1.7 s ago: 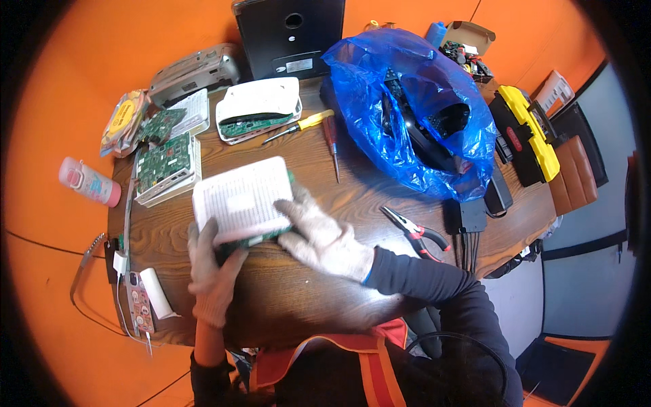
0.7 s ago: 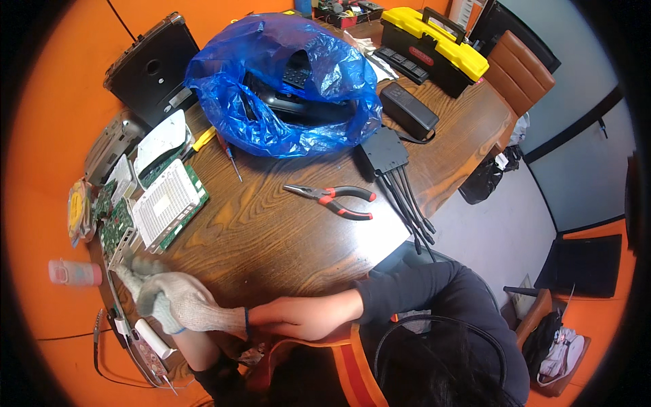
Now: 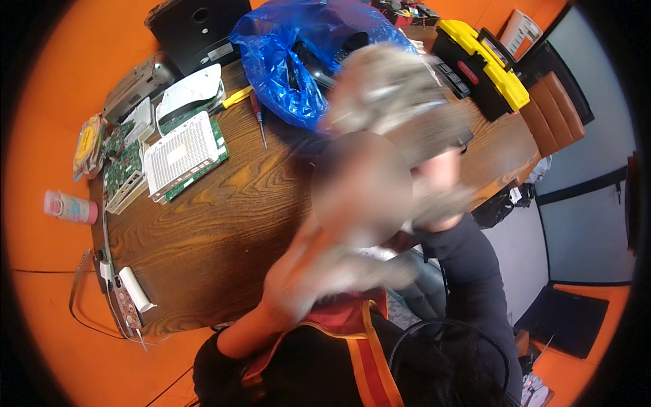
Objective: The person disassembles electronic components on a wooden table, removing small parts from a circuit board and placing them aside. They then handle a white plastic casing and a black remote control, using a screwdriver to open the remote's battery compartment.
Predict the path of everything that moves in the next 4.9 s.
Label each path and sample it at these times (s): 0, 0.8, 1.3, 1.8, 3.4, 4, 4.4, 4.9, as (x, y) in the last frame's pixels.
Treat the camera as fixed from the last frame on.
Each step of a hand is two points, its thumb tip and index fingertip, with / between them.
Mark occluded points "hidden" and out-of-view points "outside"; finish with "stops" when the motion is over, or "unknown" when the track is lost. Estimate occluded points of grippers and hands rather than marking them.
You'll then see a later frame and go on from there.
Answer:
black remote control: hidden (346, 61) (287, 207) (273, 207) (281, 203) (281, 219) (275, 220) (275, 218)
black battery cover: hidden hidden (316, 232) (294, 223) (213, 207) stops
left hand: (316, 265)/(317, 216) (249, 279)/(247, 254) (269, 215)/(250, 172) (267, 211)/(233, 171) (298, 242)/(271, 215) (275, 245)/(286, 213) (276, 248)/(279, 212) (286, 251)/(271, 205)
right hand: (419, 132)/(408, 105) (369, 77)/(355, 52) (313, 231)/(286, 203) (292, 226)/(277, 203) (295, 197)/(283, 154) (293, 216)/(279, 177) stops

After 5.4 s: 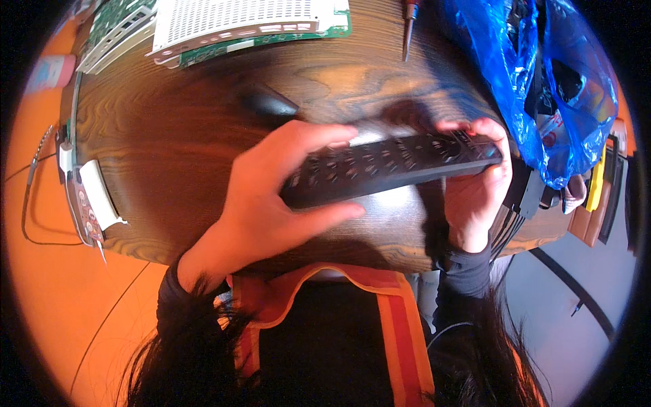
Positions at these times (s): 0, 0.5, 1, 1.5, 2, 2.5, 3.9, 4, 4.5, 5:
black remote control: (392, 166) (393, 143) (350, 155) (354, 157) (302, 171) (290, 145) (364, 181) (362, 180) (337, 147) (323, 168)
red-handled flathead screwdriver: (409, 22) (409, 22) (409, 22) (409, 22) (409, 22) (409, 22) (579, 185) (577, 182) (577, 167) (555, 109)
left hand: (359, 201)/(354, 117) (341, 171)/(351, 129) (340, 172)/(326, 124) (333, 165)/(322, 117) (262, 201)/(328, 96) (202, 178)/(314, 46) (370, 260)/(393, 124) (370, 261)/(391, 120) (321, 190)/(386, 95) (234, 56)/(347, 59)
right hand: (481, 158)/(474, 121) (492, 127)/(473, 131) (362, 221)/(377, 195) (352, 224)/(360, 202) (330, 229)/(346, 207) (427, 144)/(425, 124) unknown

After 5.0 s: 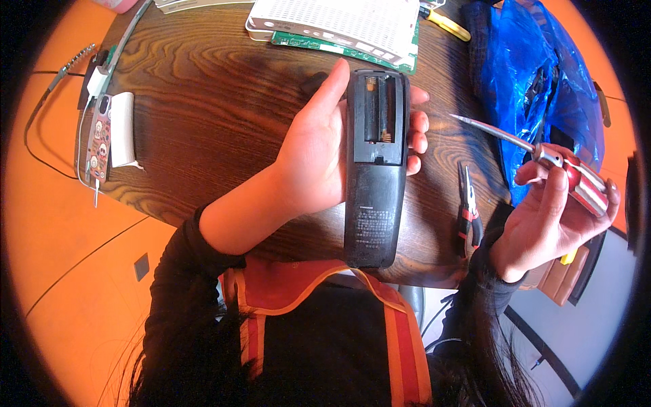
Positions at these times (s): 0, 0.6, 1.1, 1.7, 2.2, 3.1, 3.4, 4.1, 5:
black remote control: (375, 166) (377, 157) (380, 155) (371, 165) (358, 190) (343, 212) (356, 203) (383, 166) (388, 183)
red-handled flathead screwdriver: (544, 156) (517, 179) (489, 181) (451, 132) (433, 129) (418, 213) (423, 227) (524, 202) (497, 221)
left hand: (330, 54)/(420, 92) (331, 56)/(424, 95) (348, 67)/(433, 107) (371, 73)/(425, 138) (390, 92)/(421, 163) (411, 139)/(390, 191) (414, 136)/(399, 184) (403, 238)/(416, 143) (410, 245)/(416, 155)
right hand: (557, 164)/(609, 170) (529, 190)/(610, 173) (500, 186)/(598, 168) (474, 129)/(504, 48) (468, 119)/(473, 49) (419, 228)/(444, 218) (418, 240)/(445, 236) (509, 215)/(529, 194) (514, 234)/(503, 194)

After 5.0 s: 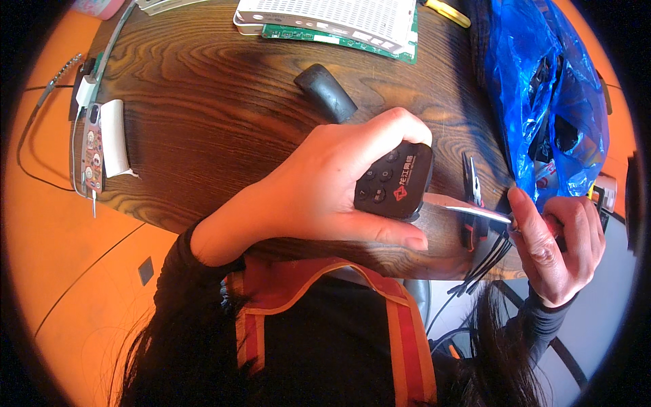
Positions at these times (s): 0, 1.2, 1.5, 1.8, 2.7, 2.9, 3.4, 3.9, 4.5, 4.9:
black remote control: (393, 181) (393, 187) (390, 181) (389, 180) (387, 179) (385, 171) (374, 149) (366, 155) (369, 156) (375, 157)
red-handled flathead screwdriver: (506, 219) (520, 207) (513, 210) (511, 211) (507, 220) (507, 202) (523, 184) (510, 195) (509, 194) (505, 186)
left hand: (418, 245)/(421, 151) (360, 278)/(450, 151) (350, 281)/(455, 161) (331, 264)/(447, 160) (372, 267)/(424, 135) (367, 262)/(418, 133) (283, 204)/(431, 125) (231, 97)/(436, 134) (261, 73)/(428, 136) (308, 79)/(424, 128)
right hand: (521, 229)/(512, 191) (524, 225)/(529, 180) (523, 234)/(528, 183) (527, 233)/(527, 182) (501, 251)/(502, 201) (504, 230)/(491, 194) (522, 216)/(503, 177) (509, 221)/(491, 185) (506, 217)/(490, 181) (504, 209)/(488, 174)

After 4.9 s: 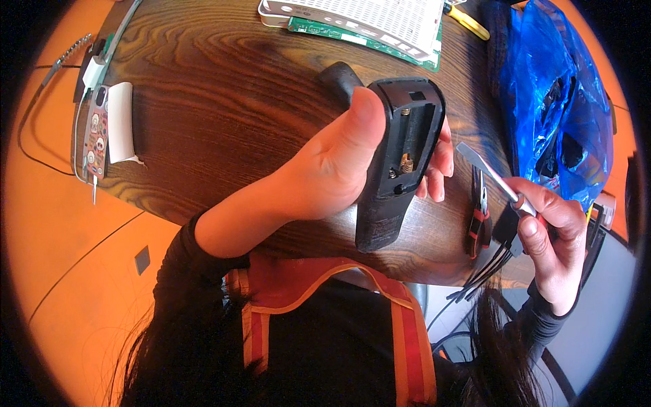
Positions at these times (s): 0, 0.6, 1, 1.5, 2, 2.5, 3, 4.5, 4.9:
black remote control: (400, 163) (408, 202) (418, 145) (433, 189) (435, 196) (393, 140) (411, 153) (400, 153) (400, 152)
red-handled flathead screwdriver: (517, 199) (489, 167) (494, 190) (453, 135) (451, 135) (463, 170) (467, 179) (504, 167) (499, 167)
left hand: (342, 77)/(445, 137) (429, 235)/(453, 183) (387, 155)/(344, 25) (438, 229)/(465, 162) (446, 231)/(475, 169) (399, 156)/(404, 71) (413, 137)/(423, 52) (379, 84)/(383, 60) (372, 80)/(379, 56)
right hand: (515, 221)/(501, 187) (459, 230)/(464, 195) (441, 227)/(463, 215) (402, 212)/(412, 178) (403, 212)/(411, 178) (408, 209)/(430, 182) (390, 222)/(431, 184) (502, 184)/(504, 150) (466, 189)/(493, 153)

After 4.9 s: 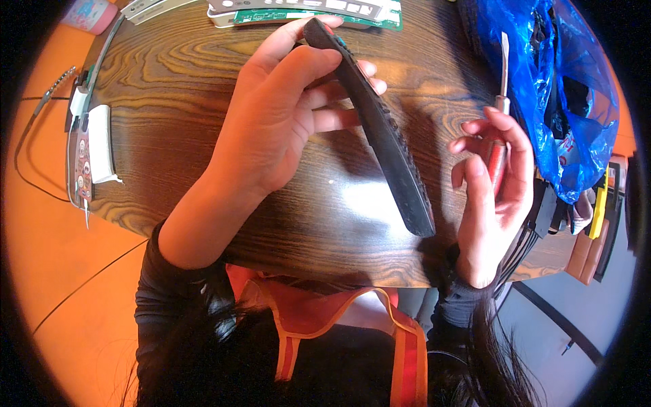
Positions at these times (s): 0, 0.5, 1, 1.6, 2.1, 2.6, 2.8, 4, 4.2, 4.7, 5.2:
black remote control: (376, 126) (395, 196) (394, 227) (394, 221) (393, 222) (392, 217) (391, 218) (384, 105) (389, 105) (384, 104) (352, 72)
red-handled flathead screwdriver: (500, 118) (514, 205) (543, 195) (550, 218) (519, 224) (478, 244) (459, 248) (486, 176) (476, 184) (485, 160) (534, 199)
left hand: (318, 45)/(332, 29) (388, 167)/(415, 103) (399, 215)/(432, 157) (399, 203)/(428, 148) (394, 196)/(421, 148) (395, 190)/(423, 144) (401, 188)/(425, 144) (312, 49)/(341, 3) (334, 70)/(376, 25) (398, 130)/(371, 36) (302, 21)/(388, 63)
right hand: (467, 154)/(489, 105) (546, 294)/(543, 174) (594, 245)/(595, 193) (588, 256)/(608, 226) (561, 258)/(587, 218) (501, 285)/(555, 226) (449, 295)/(522, 233) (399, 227)/(429, 222) (400, 226)/(417, 229) (414, 231)/(452, 211) (572, 275)/(557, 217)

